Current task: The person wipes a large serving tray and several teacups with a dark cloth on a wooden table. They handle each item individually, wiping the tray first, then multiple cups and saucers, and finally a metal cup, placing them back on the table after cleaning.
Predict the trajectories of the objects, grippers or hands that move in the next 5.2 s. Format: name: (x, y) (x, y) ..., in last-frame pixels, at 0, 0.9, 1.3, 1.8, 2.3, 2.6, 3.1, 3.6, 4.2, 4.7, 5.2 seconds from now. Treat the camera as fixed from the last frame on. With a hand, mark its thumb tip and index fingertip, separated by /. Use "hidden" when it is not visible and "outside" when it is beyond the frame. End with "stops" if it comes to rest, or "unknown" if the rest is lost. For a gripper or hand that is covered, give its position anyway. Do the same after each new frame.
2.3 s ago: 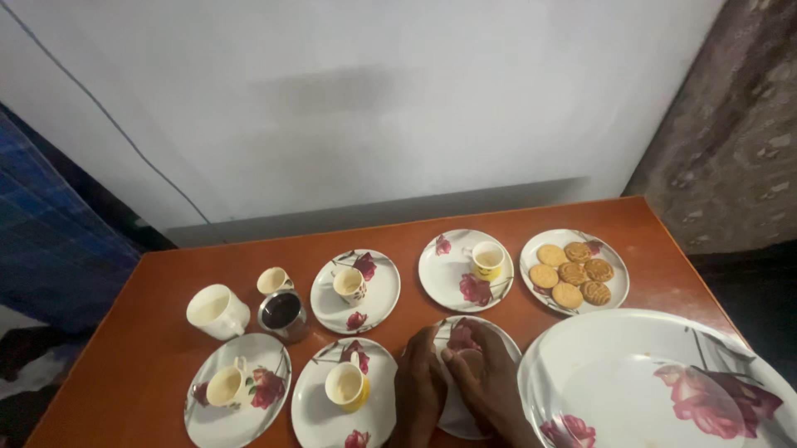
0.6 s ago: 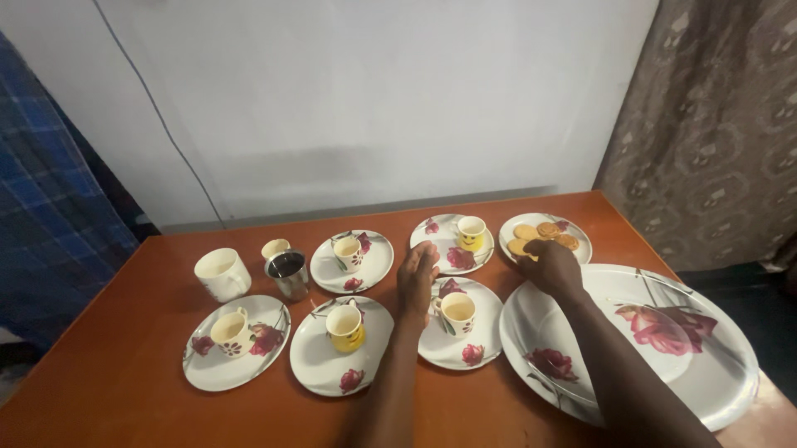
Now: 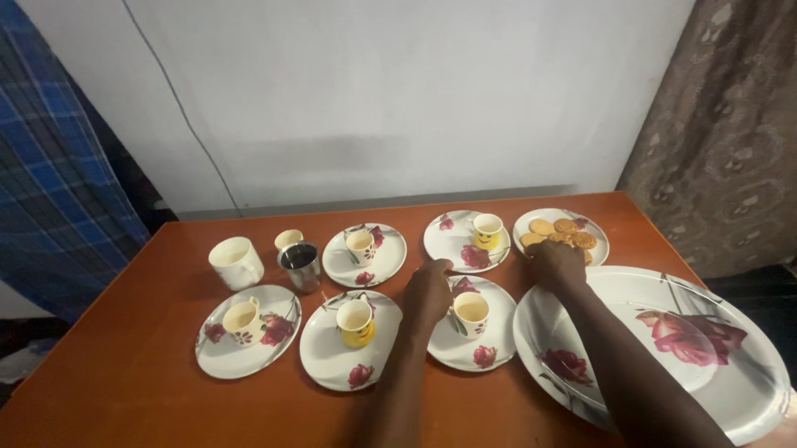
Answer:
left hand: (461, 282)/(449, 264) (429, 282)/(436, 264) (428, 286)/(439, 266) (428, 279)/(436, 263) (418, 271)/(426, 265) (418, 261)/(424, 248) (310, 291)/(319, 278) (290, 353)/(280, 342) (272, 344)/(274, 337) (406, 265)/(402, 254) (499, 267)/(490, 255)
right hand: (533, 259)/(530, 259) (503, 249)/(511, 248) (475, 251)/(483, 236) (478, 253)/(482, 231) (493, 247)/(490, 228) (485, 244)/(492, 213) (373, 352)/(353, 281) (376, 376)/(339, 306) (367, 375)/(342, 299) (430, 280)/(445, 222) (513, 273)/(534, 230)

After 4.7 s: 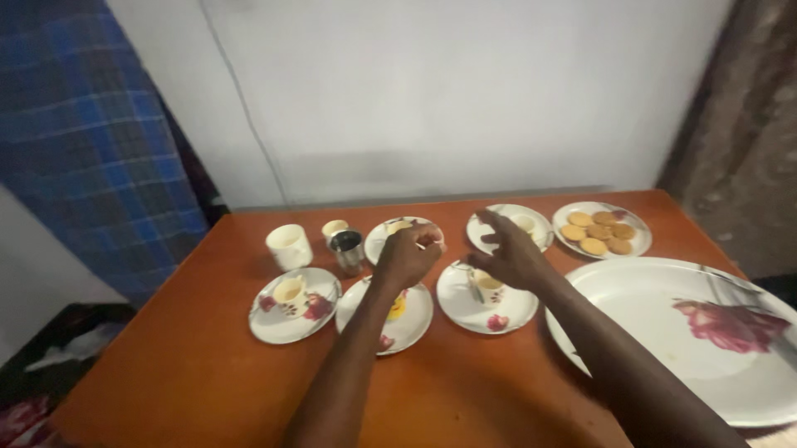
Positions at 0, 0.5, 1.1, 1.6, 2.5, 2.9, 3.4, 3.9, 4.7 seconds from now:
dark cloth: hidden hidden hidden hidden outside outside (564, 376) (560, 308) (601, 267)
left hand: (441, 247)/(437, 238) (528, 252)/(520, 242) (558, 260)/(554, 249) (537, 239)/(536, 223) (515, 232)/(526, 233) (551, 325)/(544, 316) (546, 345)/(558, 327) (524, 251)/(515, 233) (581, 257)/(585, 244)
right hand: (463, 261)/(478, 209) (542, 258)/(564, 219) (556, 263)/(578, 227) (628, 242)/(615, 232) (518, 253)/(523, 246) (534, 281)/(530, 284) (531, 281)/(523, 295) (543, 264)/(543, 232) (596, 293)/(619, 231)

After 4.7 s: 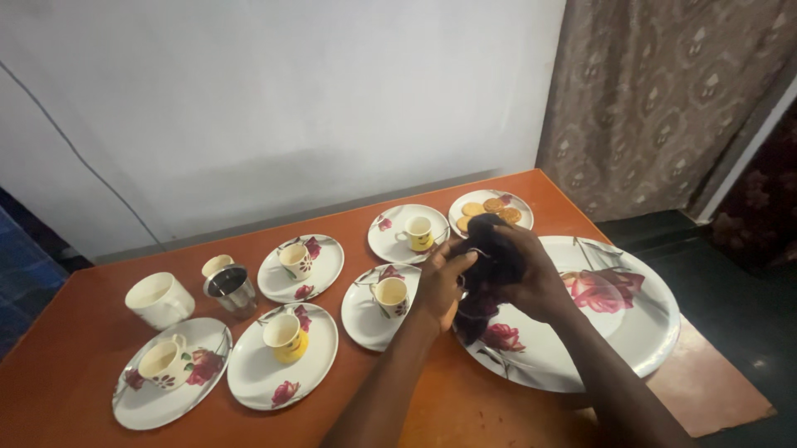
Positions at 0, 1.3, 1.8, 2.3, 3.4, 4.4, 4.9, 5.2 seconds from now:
large white rose-patterned tray: (573, 314) (573, 314) (574, 300) (529, 238) (548, 245) (498, 215) (514, 214) (541, 236)
dark cloth: (488, 265) (544, 268) (554, 255) (488, 255) (579, 212) (514, 261) (546, 253) (511, 236)
left hand: (472, 256)/(475, 241) (481, 308)/(463, 284) (509, 323)/(515, 306) (473, 283)/(471, 253) (479, 299)/(488, 269) (437, 259)/(449, 252) (433, 253)/(455, 246) (450, 262)/(470, 258)
right hand: (491, 288)/(499, 226) (555, 278)/(568, 243) (572, 267)/(590, 235) (491, 279)/(501, 240) (598, 216)/(625, 191) (527, 259)/(527, 232) (559, 246)/(560, 222) (526, 237)/(532, 203)

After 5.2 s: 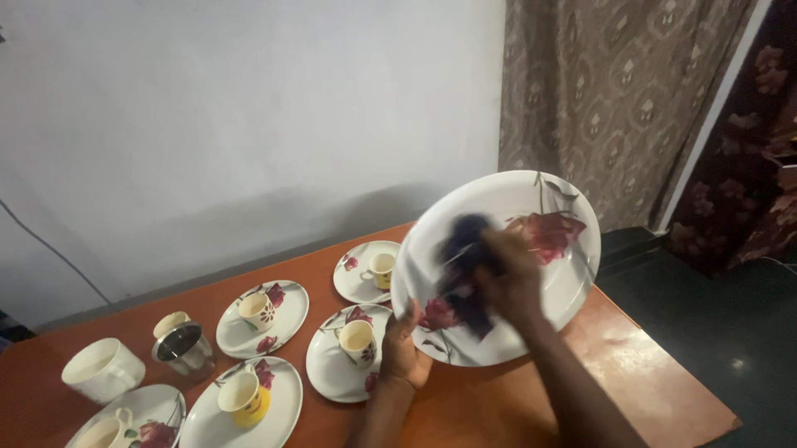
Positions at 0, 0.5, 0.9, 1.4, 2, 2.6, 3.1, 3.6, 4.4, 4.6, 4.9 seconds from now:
large white rose-patterned tray: (496, 268) (467, 257) (496, 274) (481, 265) (477, 266) (486, 271) (461, 259) (480, 271) (469, 258) (512, 277) (520, 294)
dark cloth: (466, 270) (516, 273) (429, 278) (538, 261) (473, 353) (493, 277) (419, 345) (516, 256) (518, 275) (544, 258) (446, 328)
left hand: (410, 301)/(432, 294) (387, 296)/(405, 279) (404, 298)/(420, 287) (392, 297)/(419, 284) (383, 299)/(406, 280) (394, 299)/(425, 292) (375, 293)/(408, 284) (395, 300)/(413, 282) (381, 293)/(403, 278) (409, 300)/(436, 288) (414, 313)/(428, 296)
right hand: (482, 269)/(484, 235) (535, 260)/(537, 239) (441, 306)/(437, 253) (533, 246)/(540, 222) (470, 346)/(445, 316) (511, 246)/(519, 245) (431, 357)/(408, 299) (539, 248)/(554, 211) (506, 275)/(505, 245) (523, 246)/(543, 213) (434, 323)/(427, 269)

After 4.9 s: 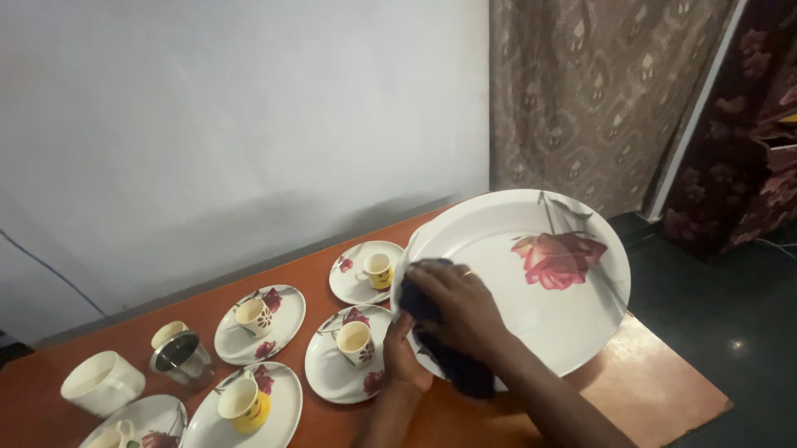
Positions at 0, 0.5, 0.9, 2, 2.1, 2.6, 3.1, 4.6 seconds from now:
large white rose-patterned tray: (511, 289) (517, 329) (521, 336) (514, 340) stops
dark cloth: (438, 326) (451, 355) (455, 361) (464, 373) (461, 367) (488, 356) (478, 307) (467, 306)
left hand: (407, 312)/(421, 294) (415, 316)/(432, 313) (420, 323)/(430, 318) (440, 367)/(410, 323) (430, 376)/(410, 344) (423, 373)/(399, 340) (429, 377)/(400, 342) (417, 375)/(397, 345)
right hand: (426, 321)/(417, 268) (431, 336)/(425, 286) (433, 344)/(430, 293) (443, 350)/(430, 306) (440, 346)/(428, 303) (498, 371)/(471, 337) (472, 311)/(467, 286) (470, 304)/(451, 277)

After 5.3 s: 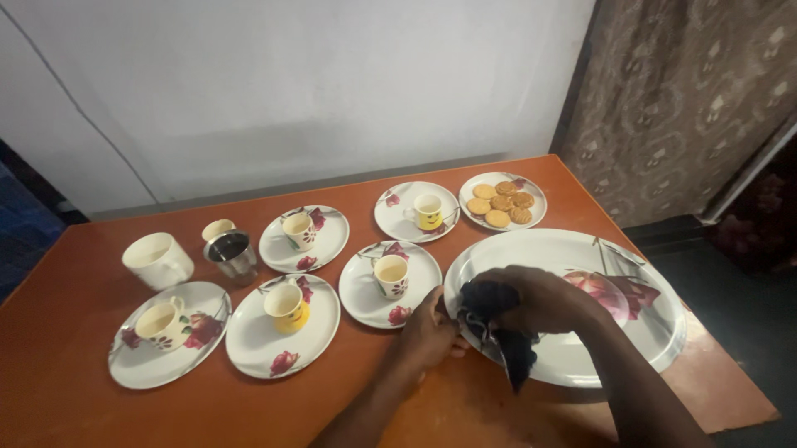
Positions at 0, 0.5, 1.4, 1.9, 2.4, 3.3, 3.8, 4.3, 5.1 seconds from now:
dark cloth: (496, 321) (472, 286) (438, 249) (457, 256) (450, 258) (451, 266) (443, 259) (435, 268) (438, 262)
cream floral teacup: (391, 276) (394, 273) (394, 271) (427, 267) (415, 253) (406, 251) (408, 259) (406, 263) (413, 252)
left hand: (458, 322)/(445, 287) (407, 286)/(375, 244) (407, 287)/(387, 252) (438, 284)/(424, 241) (425, 270)/(411, 234) (375, 239)/(404, 225) (380, 248)/(406, 230) (376, 244)/(415, 242) (395, 254)/(415, 240)
right hand: (500, 324)/(468, 285) (464, 290)/(453, 247) (436, 249)/(442, 216) (455, 244)/(453, 218) (449, 251)/(453, 223) (450, 256)/(442, 227) (438, 257)/(444, 224) (421, 269)/(435, 229) (427, 257)/(437, 226)

